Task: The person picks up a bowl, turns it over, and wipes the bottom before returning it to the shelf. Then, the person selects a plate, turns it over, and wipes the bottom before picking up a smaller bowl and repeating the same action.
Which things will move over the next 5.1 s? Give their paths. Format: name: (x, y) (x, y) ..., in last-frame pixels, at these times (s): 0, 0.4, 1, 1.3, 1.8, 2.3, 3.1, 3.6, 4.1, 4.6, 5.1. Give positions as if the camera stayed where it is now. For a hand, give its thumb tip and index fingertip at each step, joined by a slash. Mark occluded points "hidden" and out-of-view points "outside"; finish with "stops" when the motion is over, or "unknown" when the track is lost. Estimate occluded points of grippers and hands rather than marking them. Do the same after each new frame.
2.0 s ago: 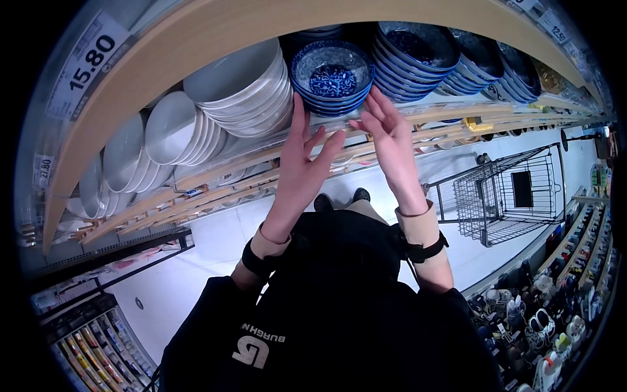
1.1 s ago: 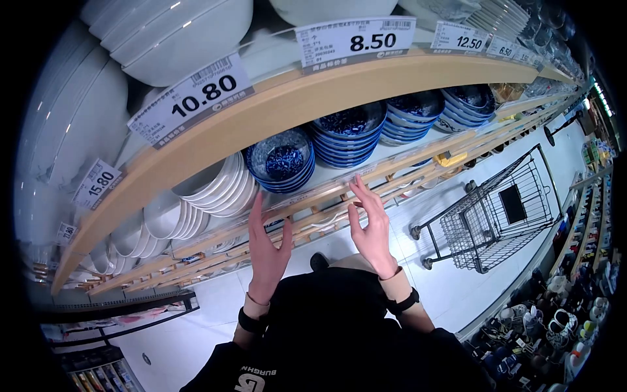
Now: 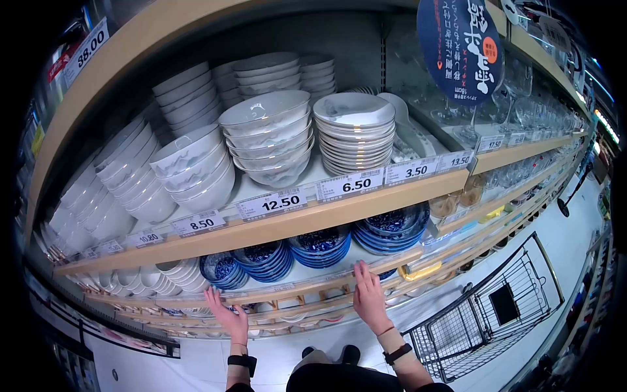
left hand: (232, 307)/(215, 290) (232, 308)/(216, 290) (233, 308)/(216, 290) (232, 307)/(216, 290) (231, 306)/(216, 290) (221, 313)/(211, 294) (191, 316)/(178, 297) (200, 333)/(187, 313) (226, 385)/(220, 370) (214, 390)/(210, 381) outside/(182, 388)
right hand: (359, 290)/(358, 266) (357, 290)/(356, 266) (356, 289)/(356, 267) (355, 288)/(355, 265) (351, 285)/(354, 264) (347, 286)/(349, 265) (342, 287)/(344, 268) (343, 289)/(345, 268) (342, 287)/(346, 268) (340, 293)/(346, 272) (250, 376)/(251, 366)

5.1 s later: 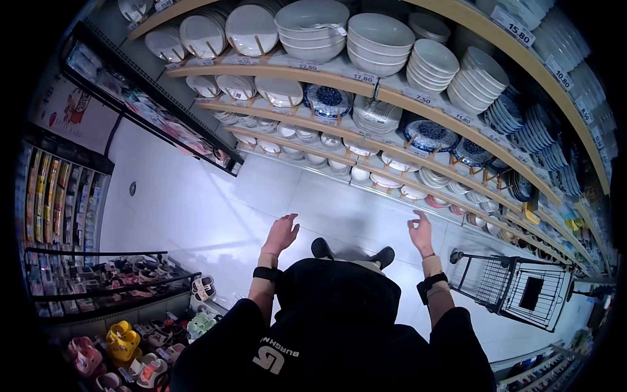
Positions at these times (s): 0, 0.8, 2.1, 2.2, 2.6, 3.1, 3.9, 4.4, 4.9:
left hand: (297, 225)/(296, 214) (255, 214)/(254, 208) (240, 151)/(242, 146) (236, 152)/(239, 146) (233, 153)/(236, 148) (251, 164)/(255, 159) (400, 157)/(402, 147) (416, 131)/(411, 118) (421, 126)/(420, 119)
right hand: (409, 222)/(414, 211) (336, 196)/(336, 193) (299, 162)/(300, 157) (293, 164)/(294, 159) (291, 180)/(293, 174) (318, 188)/(320, 183) (438, 247)/(440, 244) (466, 170)/(474, 158) (453, 149)/(457, 143)

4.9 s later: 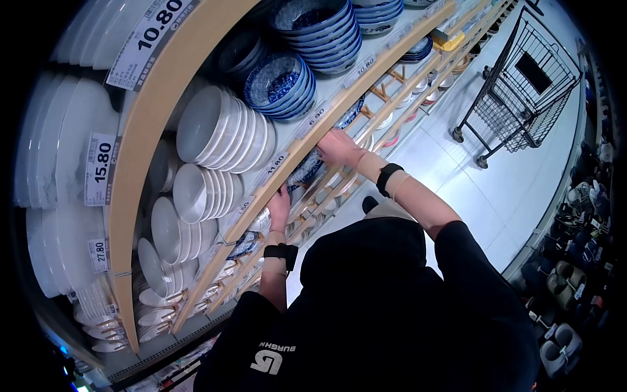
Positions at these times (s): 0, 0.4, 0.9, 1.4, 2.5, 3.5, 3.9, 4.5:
blue and white patterned plate: (305, 169) (307, 173) (309, 173) (309, 173) (324, 171) (376, 150) (402, 130) (410, 126)
left hand: (284, 180)/(277, 175) (282, 185)/(281, 182) (287, 184)/(285, 180) (284, 187)/(279, 183) (307, 171)/(309, 164) (354, 161)/(340, 140) (384, 143)/(372, 136) (395, 134)/(380, 128)
right hand: (323, 150)/(317, 141) (320, 151)/(316, 146) (308, 152)/(304, 148) (313, 154)/(305, 148) (336, 150)/(320, 147) (401, 125)/(384, 115) (422, 103)/(413, 102) (424, 97)/(414, 93)

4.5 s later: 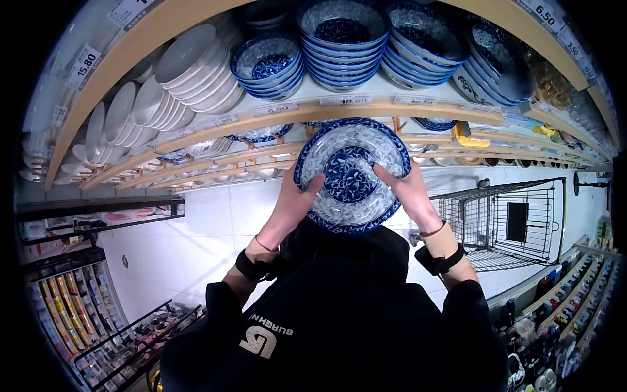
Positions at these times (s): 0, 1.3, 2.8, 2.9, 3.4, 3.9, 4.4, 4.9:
blue and white patterned plate: (352, 175) (374, 156) (409, 121) (409, 121) (406, 116) (401, 113) (384, 152) (372, 175)
left hand: (324, 175)/(320, 159) (344, 155)/(337, 139) (493, 215)/(507, 182) (493, 219)/(508, 175) (490, 218)/(499, 155) (485, 210)/(490, 152) (371, 189)/(338, 115) (340, 167)/(339, 151)
right hand: (376, 167)/(375, 156) (415, 138)/(411, 129) (398, 147)/(374, 131) (401, 151)/(378, 135) (407, 151)/(381, 136) (404, 140)/(374, 125) (398, 137)/(390, 135) (412, 162)/(402, 157)

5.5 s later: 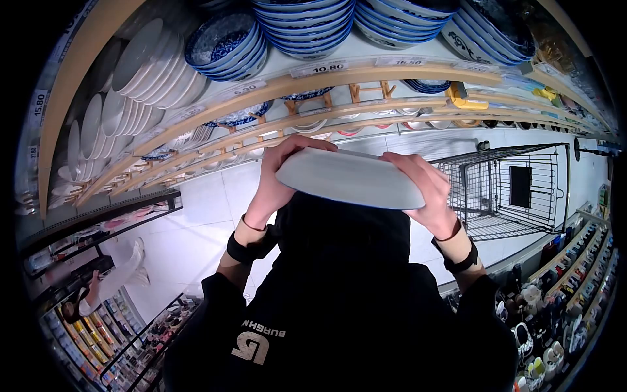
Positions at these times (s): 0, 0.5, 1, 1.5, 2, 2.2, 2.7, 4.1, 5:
blue and white patterned plate: (350, 179) (341, 195) (294, 236) (276, 256) (288, 193) (301, 154) (307, 117) (310, 96) (309, 95)
left hand: (323, 163)/(324, 144) (313, 185)/(312, 175) (267, 232)/(270, 218) (251, 250)/(255, 237) (253, 205)/(260, 183) (263, 165)/(271, 143) (274, 123)/(281, 108) (277, 95)/(278, 89) (272, 91)/(269, 85)
right hand: (401, 178)/(389, 152) (372, 190)/(371, 181) (315, 230)/(322, 216) (297, 258)/(302, 247) (333, 200)/(315, 180) (344, 154)/(326, 134) (350, 107)/(328, 94) (338, 86)/(335, 76) (340, 85)/(340, 74)

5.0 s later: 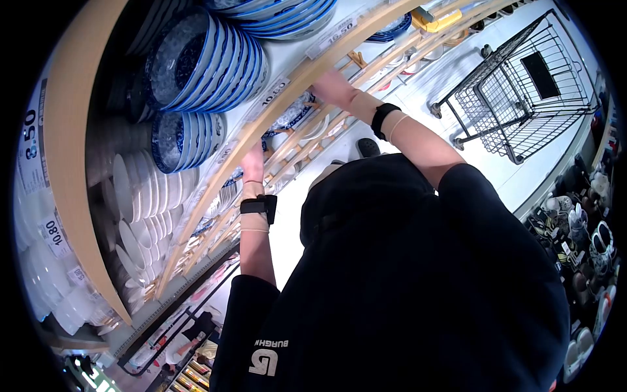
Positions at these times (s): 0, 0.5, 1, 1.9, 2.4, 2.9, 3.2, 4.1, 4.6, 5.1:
left hand: (255, 130)/(250, 126) (252, 133)/(247, 128) (238, 130)/(237, 119) (257, 128)/(246, 120) (256, 130)/(247, 121) (260, 123)/(250, 119) (255, 123)/(251, 118) (254, 127)/(249, 117) (268, 151)/(265, 145) (271, 135)/(278, 139)
right hand: (308, 86)/(301, 77) (314, 84)/(311, 77) (314, 88)/(318, 85) (314, 85)/(311, 79) (315, 90)/(320, 88) (307, 86)/(307, 81) (302, 81)/(299, 74) (319, 92)/(319, 90) (312, 90)/(318, 85) (315, 85)/(313, 78)

